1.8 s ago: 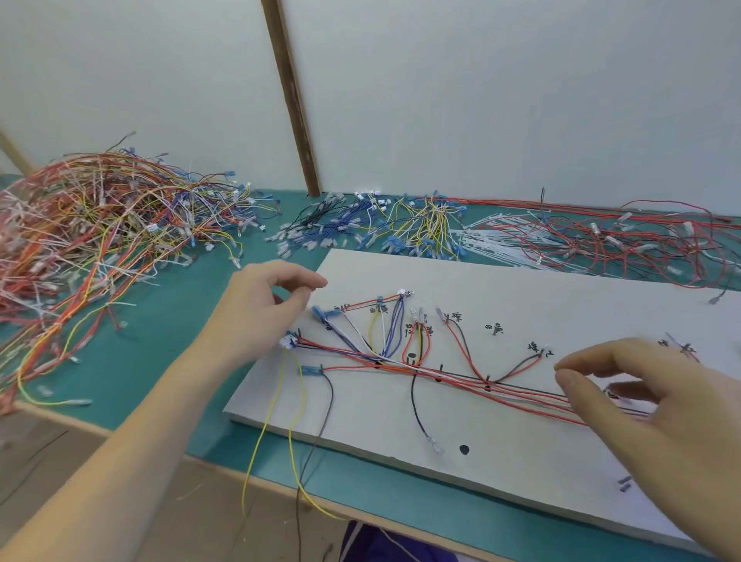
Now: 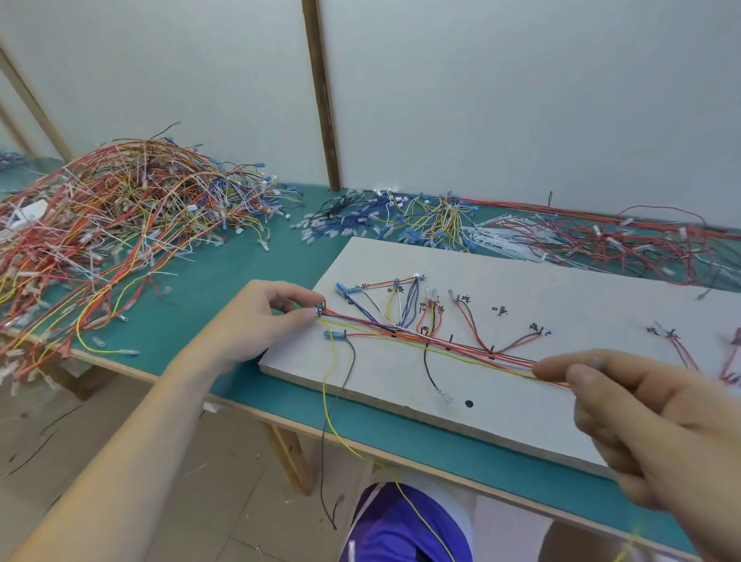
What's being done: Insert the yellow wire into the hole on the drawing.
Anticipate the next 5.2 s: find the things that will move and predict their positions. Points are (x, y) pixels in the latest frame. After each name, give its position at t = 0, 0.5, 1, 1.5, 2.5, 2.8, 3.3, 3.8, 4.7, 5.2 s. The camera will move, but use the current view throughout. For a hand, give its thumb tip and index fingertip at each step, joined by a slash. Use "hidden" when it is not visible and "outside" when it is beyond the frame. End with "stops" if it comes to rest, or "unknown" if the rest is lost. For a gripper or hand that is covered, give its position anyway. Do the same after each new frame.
long yellow wire with clear connector: (509, 371) (526, 372) (529, 364) (532, 361) (503, 327) (504, 324) (503, 322) (502, 327) (492, 335) (545, 377)
left hand: (316, 310)/(324, 300) (320, 315)/(318, 305) (362, 319)/(365, 313) (461, 337)/(466, 333) (500, 345)/(506, 343) (500, 344)/(502, 345) (500, 344)/(504, 344) (500, 344)/(503, 344) (488, 341)/(497, 339) (490, 349)/(498, 348)
right hand: (555, 329)/(521, 323) (612, 352)/(584, 367) (577, 369)/(575, 373) (574, 355)/(584, 383) (505, 294)/(535, 277) (491, 292)/(506, 304) (496, 296)/(506, 300) (492, 304)/(493, 302) (490, 367)/(494, 377) outside

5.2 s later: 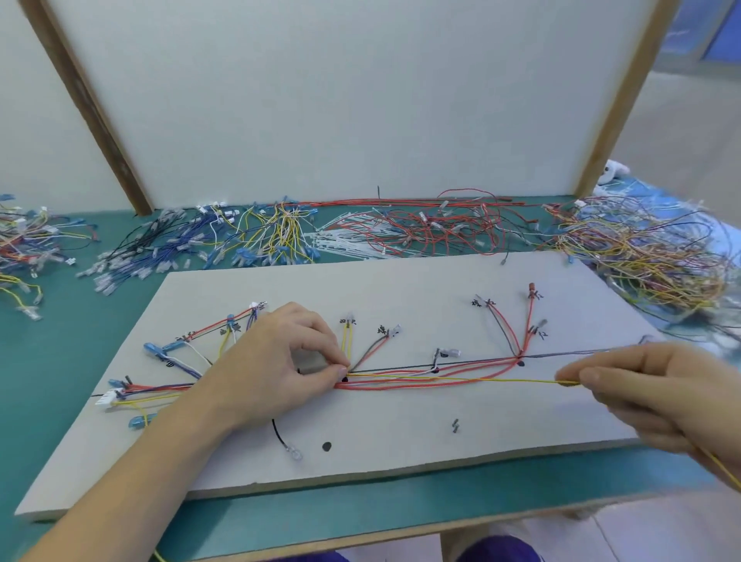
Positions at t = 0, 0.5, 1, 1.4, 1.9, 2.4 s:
long yellow wire with clear connector: (399, 381) (449, 366) (334, 347) stops
left hand: (342, 372)/(348, 370) (413, 354)/(418, 355) (508, 352)/(512, 353) (511, 356)/(524, 349) (513, 358)/(525, 353) (507, 351)/(537, 349)
right hand: (609, 417)/(567, 405) (611, 350)/(616, 359) (632, 337)/(641, 341) (654, 343)/(650, 345) (648, 344)/(654, 344) (658, 356)/(653, 357)

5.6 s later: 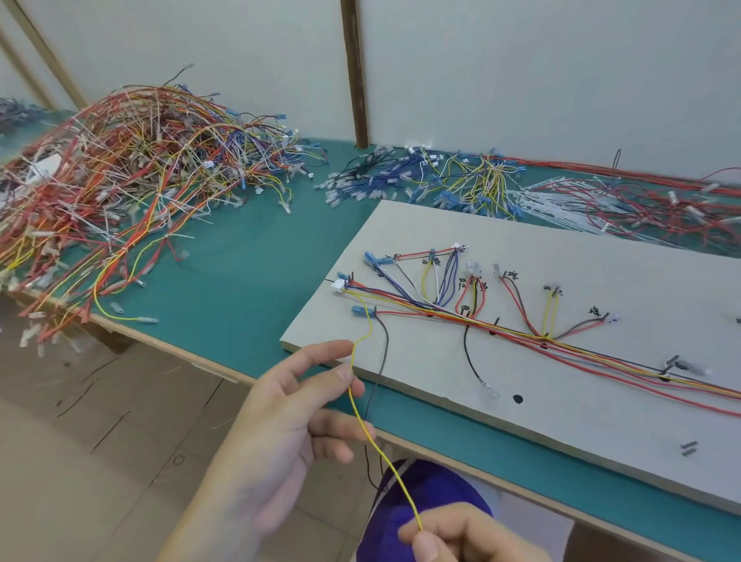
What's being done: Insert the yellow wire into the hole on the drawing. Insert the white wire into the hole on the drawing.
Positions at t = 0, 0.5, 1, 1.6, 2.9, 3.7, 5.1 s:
white cable tie: hidden hidden hidden hidden (563, 203) (482, 200) (448, 217)

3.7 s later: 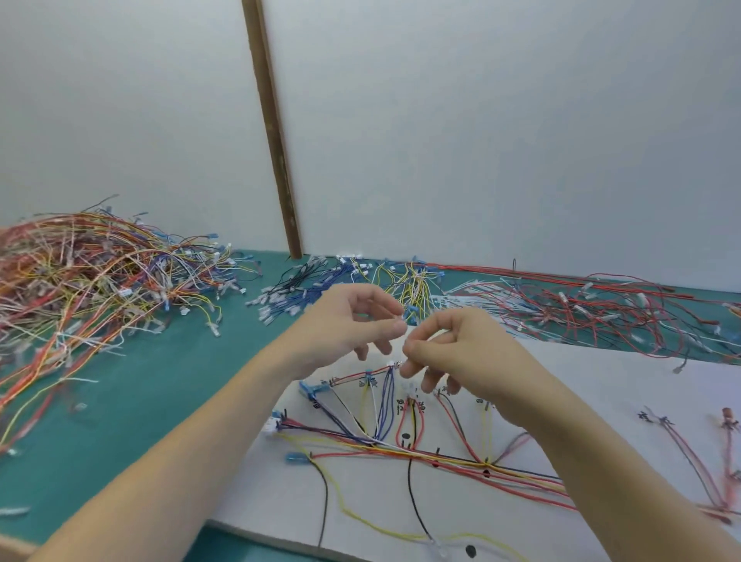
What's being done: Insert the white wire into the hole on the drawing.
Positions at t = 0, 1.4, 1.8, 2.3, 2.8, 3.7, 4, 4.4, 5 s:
plain yellow wire: (394, 534) (394, 534) (394, 534) (394, 534) (411, 546) (434, 498) stops
white cable tie: (408, 327) (378, 345) (369, 371) (364, 389) (368, 385) (364, 393) (362, 402) stops
left hand: (404, 326)/(401, 316) (379, 319)/(390, 319) (386, 318)/(387, 321) (355, 543)/(365, 488) (356, 518)/(358, 503) (361, 468)/(366, 465) (361, 466)/(363, 462) (361, 462)/(366, 460) (364, 456)/(368, 454)
right hand: (407, 345)/(411, 350) (376, 360)/(375, 370) (370, 377)/(368, 381) (362, 385)/(364, 389) (369, 378)/(374, 388) (361, 397)/(367, 398) (361, 397)/(361, 401) (363, 404)/(365, 405) (360, 397)/(363, 399)

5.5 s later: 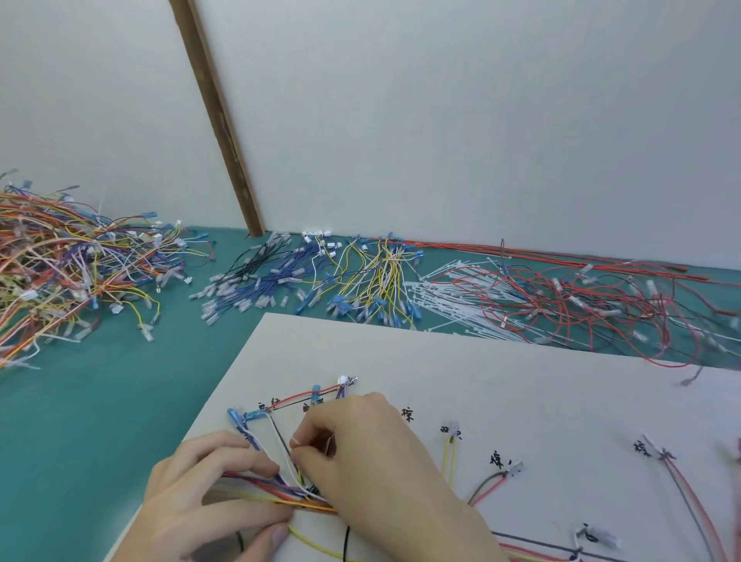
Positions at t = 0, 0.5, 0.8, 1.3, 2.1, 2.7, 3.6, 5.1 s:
plain yellow wire: (324, 549) (367, 550) (379, 554) (379, 557) outside outside outside outside
white cable tie: (294, 458) (302, 448) (301, 456) (300, 453) (295, 469) (300, 468) (306, 466) (309, 478)
left hand: (274, 486)/(296, 482) (295, 495)/(305, 499) (289, 533)/(290, 532) (287, 519)/(282, 519) (268, 528)/(289, 540) (311, 556)/(297, 534) (301, 464)/(295, 487) (301, 502)/(302, 499)
right hand: (298, 445)/(293, 440) (299, 424)/(317, 438) (303, 442)/(291, 415) (299, 428)/(305, 442) (301, 450)/(296, 447) (303, 442)/(300, 444) (305, 475)/(295, 458) (323, 472)/(307, 462)

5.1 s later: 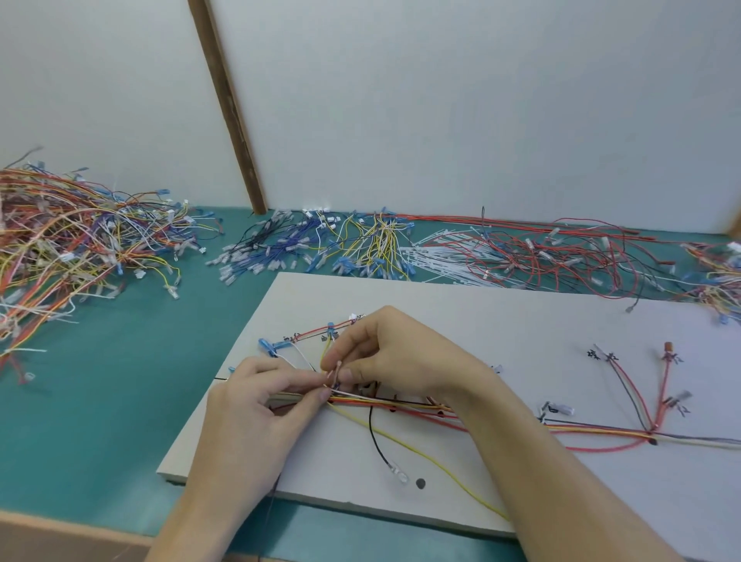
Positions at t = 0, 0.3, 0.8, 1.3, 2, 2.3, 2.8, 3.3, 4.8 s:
left hand: (328, 395)/(332, 383) (328, 392)/(329, 371) (327, 390)/(326, 370) (327, 391)/(327, 370) (326, 389)/(325, 376) (330, 381)/(328, 370) (329, 382)/(324, 390) (331, 376)/(327, 382) (326, 399)/(320, 400)
right hand: (343, 378)/(330, 370) (340, 375)/(335, 366) (335, 370)/(333, 371) (335, 370)/(332, 369) (333, 366)/(332, 379) (332, 364)/(332, 378) (336, 342)/(343, 361) (325, 354)/(324, 364) (442, 263)/(425, 257)

